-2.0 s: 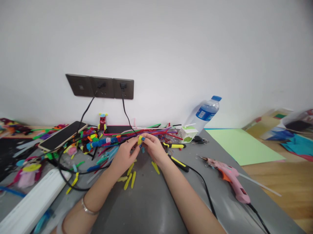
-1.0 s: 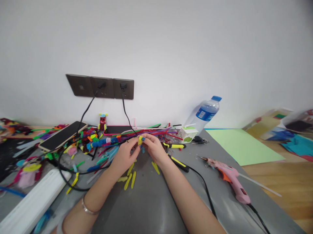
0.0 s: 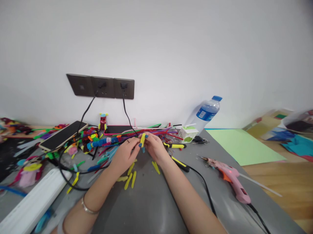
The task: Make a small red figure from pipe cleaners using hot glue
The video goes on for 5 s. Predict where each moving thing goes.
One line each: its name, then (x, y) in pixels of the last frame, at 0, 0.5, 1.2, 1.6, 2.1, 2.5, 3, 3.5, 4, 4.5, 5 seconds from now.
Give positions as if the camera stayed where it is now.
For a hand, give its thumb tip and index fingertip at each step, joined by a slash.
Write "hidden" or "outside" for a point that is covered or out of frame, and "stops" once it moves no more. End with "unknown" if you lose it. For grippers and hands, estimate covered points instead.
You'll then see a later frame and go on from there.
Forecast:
left hand: (139, 145)/(144, 143) (137, 144)/(139, 148) (138, 145)/(139, 149) (140, 146)/(141, 146) (137, 144)/(140, 144) (135, 143)/(139, 141) (136, 143)/(140, 140) (136, 143)/(140, 139) (137, 144)/(140, 139) (140, 143)/(142, 142) (136, 143)/(140, 142)
right hand: (144, 135)/(142, 138) (144, 135)/(142, 138) (144, 135)/(142, 138) (142, 137)/(142, 138) (140, 138)/(141, 138) (139, 139)/(139, 137) (139, 139)/(140, 139) (140, 139)/(142, 140) (140, 140)/(143, 141) (142, 137)/(142, 136) (138, 141)/(138, 132)

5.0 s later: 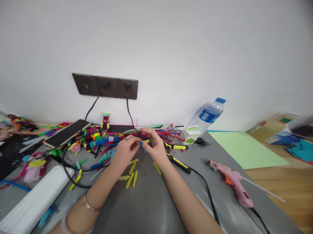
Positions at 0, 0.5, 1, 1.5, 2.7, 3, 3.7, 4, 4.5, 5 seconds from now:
yellow pipe cleaner piece: (146, 142) (139, 140) (140, 140) (142, 140) (141, 138) (141, 137) (140, 138) (139, 138) (143, 138) (145, 140)
right hand: (140, 141)/(141, 132) (142, 140)/(140, 141) (143, 138)/(142, 140) (144, 137)/(143, 138) (144, 137)/(144, 138) (144, 137)/(144, 138) (144, 138)/(143, 139) (144, 139)/(143, 138) (197, 137)/(194, 132) (234, 187)/(239, 191)

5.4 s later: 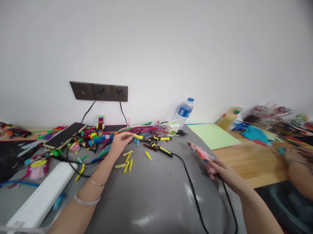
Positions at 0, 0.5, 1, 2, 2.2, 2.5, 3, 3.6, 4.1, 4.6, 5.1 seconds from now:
yellow pipe cleaner piece: (138, 136) (136, 132) (133, 129) (135, 130) (135, 130) (135, 130) (135, 130) (131, 129) (134, 130) stops
pink hot glue gun: (204, 156) (190, 119) (154, 133) (153, 134) (153, 134) (152, 134) (152, 135) (157, 131) (200, 143) (198, 151) (192, 148)
left hand: (135, 137)/(134, 135) (133, 133)/(132, 133) (131, 131)/(130, 130) (132, 132)/(131, 131) (132, 132)/(131, 131) (132, 132)/(131, 131) (131, 131)/(130, 131) (127, 129)/(126, 129) (130, 131)/(129, 130) stops
right hand: (203, 160)/(208, 167) (184, 128)/(179, 131) (154, 138)/(149, 143) (151, 139)/(150, 146) (152, 140)/(152, 148) (151, 140)/(154, 149) (150, 141)/(153, 149) (154, 137)/(154, 143) (201, 146)/(199, 151) (197, 155)/(198, 162) (203, 155)/(204, 157)

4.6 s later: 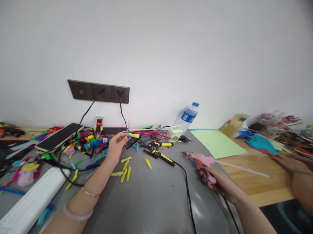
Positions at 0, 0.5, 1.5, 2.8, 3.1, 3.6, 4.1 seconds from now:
yellow pipe cleaner piece: (134, 135) (133, 135) (140, 143) (144, 151) stops
pink hot glue gun: (203, 162) (197, 159) stops
left hand: (130, 136)/(129, 135) (130, 136)/(129, 135) (137, 140)/(137, 141) (140, 146)/(140, 148) stops
right hand: (201, 164)/(201, 172) (208, 166)/(209, 168) (141, 135)/(140, 136) (145, 144)/(143, 146) (145, 143)/(143, 146) stops

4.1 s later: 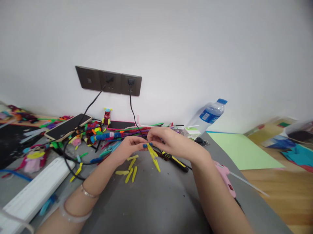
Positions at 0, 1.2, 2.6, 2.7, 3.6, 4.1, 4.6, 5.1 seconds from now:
yellow pipe cleaner piece: (152, 150) (147, 135) (151, 138) (151, 138) (154, 140) stops
left hand: (149, 145)/(148, 146) (142, 135)/(140, 134) (146, 138)/(144, 137) (145, 139)/(144, 138) (146, 143)/(146, 138) (146, 143)/(146, 142) stops
right hand: (153, 142)/(151, 146) (154, 140)/(154, 133) (158, 140)/(158, 141) stops

